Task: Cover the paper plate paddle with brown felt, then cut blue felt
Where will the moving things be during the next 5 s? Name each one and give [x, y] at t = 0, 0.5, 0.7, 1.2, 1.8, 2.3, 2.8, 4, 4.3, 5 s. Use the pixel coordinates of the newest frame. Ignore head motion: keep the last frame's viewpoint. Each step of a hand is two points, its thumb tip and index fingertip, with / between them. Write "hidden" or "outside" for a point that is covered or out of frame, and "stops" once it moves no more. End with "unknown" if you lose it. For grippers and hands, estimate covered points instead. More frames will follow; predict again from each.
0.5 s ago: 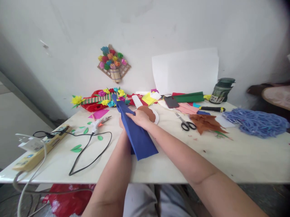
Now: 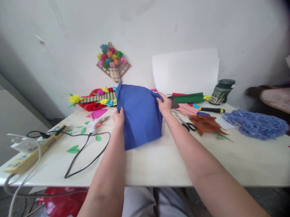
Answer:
large blue felt sheet: [140, 115] [144, 113] [145, 114] [146, 112] stops
left hand: [123, 106]/[124, 111] [127, 113]/[126, 116] [127, 114]/[127, 117] [123, 114]/[125, 117] [127, 115]/[126, 118] [126, 116]/[126, 119] [126, 117]/[125, 119] [130, 118]/[127, 120] [129, 119]/[127, 121] [146, 122]/[138, 111]
right hand: [157, 98]/[156, 91] [158, 105]/[164, 98] [158, 114]/[161, 105] [163, 100]/[159, 94] [157, 103]/[157, 97] [142, 122]/[141, 111] unknown

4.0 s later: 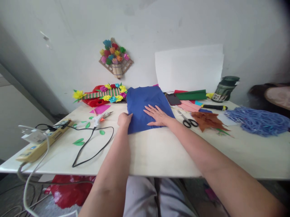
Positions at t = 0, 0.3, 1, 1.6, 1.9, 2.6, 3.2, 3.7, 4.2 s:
left hand: [132, 114]/[129, 116] [132, 114]/[129, 117] [148, 118]/[140, 107] [149, 119]/[141, 107] unknown

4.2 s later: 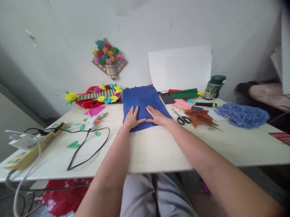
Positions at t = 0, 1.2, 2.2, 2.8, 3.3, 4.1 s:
white hot glue gun: [95, 120] [95, 120] [94, 121] [118, 97] [150, 96] [156, 101]
right hand: [146, 121]/[146, 108] [144, 119]/[146, 107] [132, 123]/[129, 114] [133, 111]/[132, 103] [144, 100]/[145, 100] [150, 104]/[151, 104]

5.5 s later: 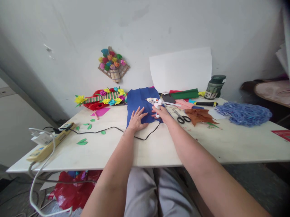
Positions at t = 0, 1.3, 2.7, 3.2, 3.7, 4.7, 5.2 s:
white hot glue gun: [156, 103] [153, 106] [156, 101] [155, 101] [156, 103] [157, 111] [152, 111]
left hand: [147, 124]/[148, 113] [145, 122]/[146, 122] [144, 117]/[145, 118] [143, 116]/[146, 115] [143, 115]/[145, 113] [140, 110]/[140, 112] [139, 109]/[139, 110]
right hand: [152, 107]/[153, 106] [151, 110]/[149, 109] [154, 104]/[152, 103] [153, 105]/[151, 104] [153, 106]/[152, 107] [156, 117]/[159, 119] [151, 118]/[155, 118]

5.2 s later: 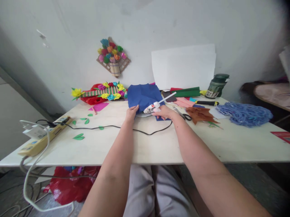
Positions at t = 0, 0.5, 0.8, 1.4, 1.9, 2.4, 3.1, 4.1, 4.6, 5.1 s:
right hand: [151, 115]/[156, 115] [150, 116]/[155, 116] [150, 116]/[155, 116] [152, 115]/[157, 116] [155, 115]/[160, 115] [154, 114]/[158, 115] [157, 113]/[161, 113] [158, 113]/[161, 112] [157, 114]/[160, 113] [153, 114]/[155, 114]

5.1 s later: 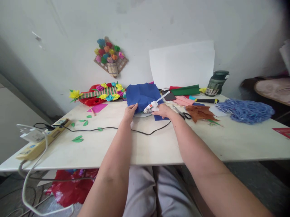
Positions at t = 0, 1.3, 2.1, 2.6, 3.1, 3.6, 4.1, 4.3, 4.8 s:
white hot glue gun: [152, 107] [151, 107] [160, 99] [161, 99] [162, 97] stops
left hand: [139, 104]/[138, 105] [139, 103]/[138, 105] [141, 108]/[141, 107] [132, 115]/[141, 113] [138, 108]/[139, 106] [142, 114]/[131, 104] [141, 114]/[129, 104] [143, 112]/[129, 102] [146, 113]/[132, 102]
right hand: [152, 114]/[155, 114] [151, 114]/[154, 114] [154, 103]/[154, 103] [155, 103]/[157, 102] [156, 101]/[157, 100] [157, 101]/[158, 100] [156, 100]/[158, 101] [156, 100]/[157, 100] [158, 96]/[156, 99]

